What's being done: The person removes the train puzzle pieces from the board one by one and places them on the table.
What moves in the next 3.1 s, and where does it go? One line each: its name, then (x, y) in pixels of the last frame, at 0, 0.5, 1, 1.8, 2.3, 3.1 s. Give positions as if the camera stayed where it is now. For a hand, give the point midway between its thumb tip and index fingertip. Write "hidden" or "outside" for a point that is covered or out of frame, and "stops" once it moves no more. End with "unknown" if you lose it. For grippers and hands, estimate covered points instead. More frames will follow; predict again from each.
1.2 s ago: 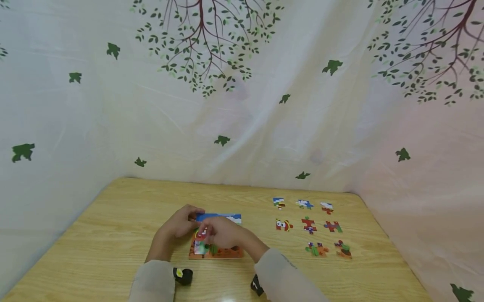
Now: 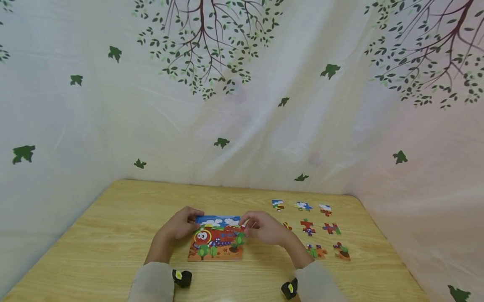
orange corner puzzle piece with green tree: (240, 237) (264, 236) (282, 241) (289, 249) (286, 252) (288, 254)
right hand: (242, 228) (266, 228) (284, 232) (289, 241) (284, 243) (286, 244)

